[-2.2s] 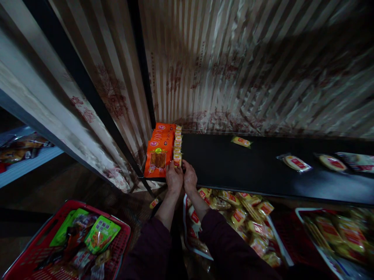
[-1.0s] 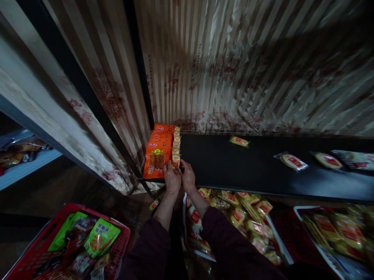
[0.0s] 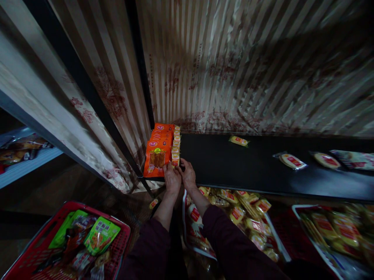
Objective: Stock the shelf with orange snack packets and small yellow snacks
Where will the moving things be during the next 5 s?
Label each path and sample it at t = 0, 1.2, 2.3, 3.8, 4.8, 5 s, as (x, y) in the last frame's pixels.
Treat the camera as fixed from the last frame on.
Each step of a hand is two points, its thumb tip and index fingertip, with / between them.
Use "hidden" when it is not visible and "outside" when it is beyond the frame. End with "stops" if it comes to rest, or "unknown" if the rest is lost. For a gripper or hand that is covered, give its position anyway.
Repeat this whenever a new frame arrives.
left hand: (173, 169)/(173, 161) (207, 232)/(214, 228) (225, 230)/(232, 224) (214, 233)/(217, 222) (211, 232)/(214, 224) (211, 232)/(215, 224)
right hand: (178, 166)/(180, 159) (217, 224)/(211, 213) (231, 224)/(228, 215) (224, 239)/(222, 224) stops

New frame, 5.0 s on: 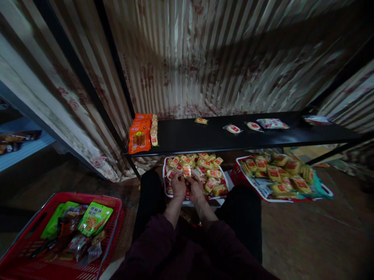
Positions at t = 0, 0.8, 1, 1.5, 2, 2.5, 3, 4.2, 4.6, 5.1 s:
small yellow snack packet with red label: (187, 172) (187, 172) (185, 172) (184, 169) (182, 169) (183, 170) (182, 171) (185, 168) (186, 169) (185, 163)
left hand: (181, 178)/(184, 173) (180, 177)/(185, 172) (182, 177)/(186, 172) (182, 174)/(183, 171) (183, 173)/(181, 170) (182, 174)/(180, 170) (179, 174)/(180, 172) (182, 171)/(182, 170) (183, 170)/(183, 170) (185, 167)/(183, 164)
right hand: (187, 177)/(188, 171) (187, 176)/(190, 173) (186, 175)/(188, 172) (186, 174)/(187, 169) (186, 174)/(188, 168) (187, 175)/(187, 170) (186, 175)/(186, 171) (188, 173)/(187, 168) (189, 171)/(189, 165) (190, 169)/(187, 165)

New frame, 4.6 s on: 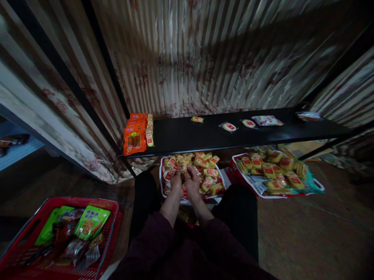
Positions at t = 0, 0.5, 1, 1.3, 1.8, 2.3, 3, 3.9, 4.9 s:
small yellow snack packet with red label: (183, 169) (182, 163) (184, 164) (182, 163) (177, 157) (165, 149) (153, 143) (152, 141) (151, 140)
left hand: (180, 170)/(180, 171) (182, 167)/(180, 164) (183, 171)/(182, 163) (180, 170)/(180, 164) (174, 165)/(175, 160) (162, 157)/(162, 152) (150, 149)/(151, 144) (149, 146)/(149, 141) (150, 148)/(149, 141)
right hand: (186, 171)/(186, 165) (187, 169)/(184, 165) (187, 167)/(186, 163) (186, 166)/(185, 163) (179, 162)/(178, 159) (166, 154)/(166, 151) (154, 147)/(156, 144) (153, 145)/(155, 141) (153, 144)/(154, 138)

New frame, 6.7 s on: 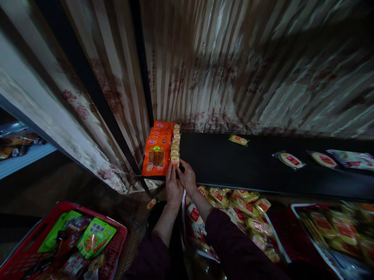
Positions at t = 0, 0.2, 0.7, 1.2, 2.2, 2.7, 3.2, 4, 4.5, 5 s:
left hand: (175, 179)/(175, 165) (176, 178)/(175, 165) (177, 180)/(176, 167) (177, 185)/(179, 172) (217, 216)/(216, 200) (222, 215)/(217, 200) (213, 219)/(210, 202) (215, 222)/(211, 207) (217, 220)/(210, 209) (212, 220)/(210, 216)
right hand: (178, 167)/(177, 160) (177, 167)/(178, 160) (178, 169)/(179, 162) (180, 171)/(180, 165) (224, 206)/(219, 195) (220, 206)/(216, 199) (219, 214)/(215, 205) (220, 220)/(219, 209) (223, 221)/(215, 211) (222, 225)/(215, 214)

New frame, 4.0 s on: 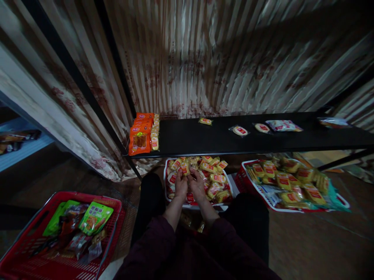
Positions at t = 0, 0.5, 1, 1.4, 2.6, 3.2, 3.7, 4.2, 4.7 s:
right hand: (189, 174)/(189, 169) (189, 173)/(185, 170) (188, 175)/(185, 171) (188, 175)/(185, 171) (185, 177)/(182, 172) (187, 176)/(184, 171) (183, 176)/(186, 171) (187, 176)/(189, 170) (192, 174)/(192, 169)

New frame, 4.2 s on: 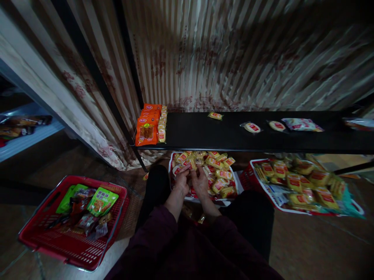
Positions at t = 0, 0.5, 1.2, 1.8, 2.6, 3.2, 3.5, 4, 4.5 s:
small yellow snack packet with red label: (192, 164) (194, 164) (197, 152) (193, 140) (187, 131) (184, 123) (181, 120) (178, 113) (175, 109)
left hand: (190, 173)/(190, 166) (193, 170)/(190, 164) (196, 158)/(194, 152) (192, 146)/(191, 141) (184, 138)/(185, 133) (180, 130)/(182, 125) (180, 124)/(179, 120) (178, 116)/(178, 113) (177, 113)/(177, 111)
right hand: (194, 170)/(196, 165) (199, 168)/(198, 164) (202, 158)/(201, 155) (198, 145)/(196, 143) (192, 136)/(190, 135) (186, 128)/(185, 127) (184, 124)/(182, 123) (180, 118)/(179, 116) unknown

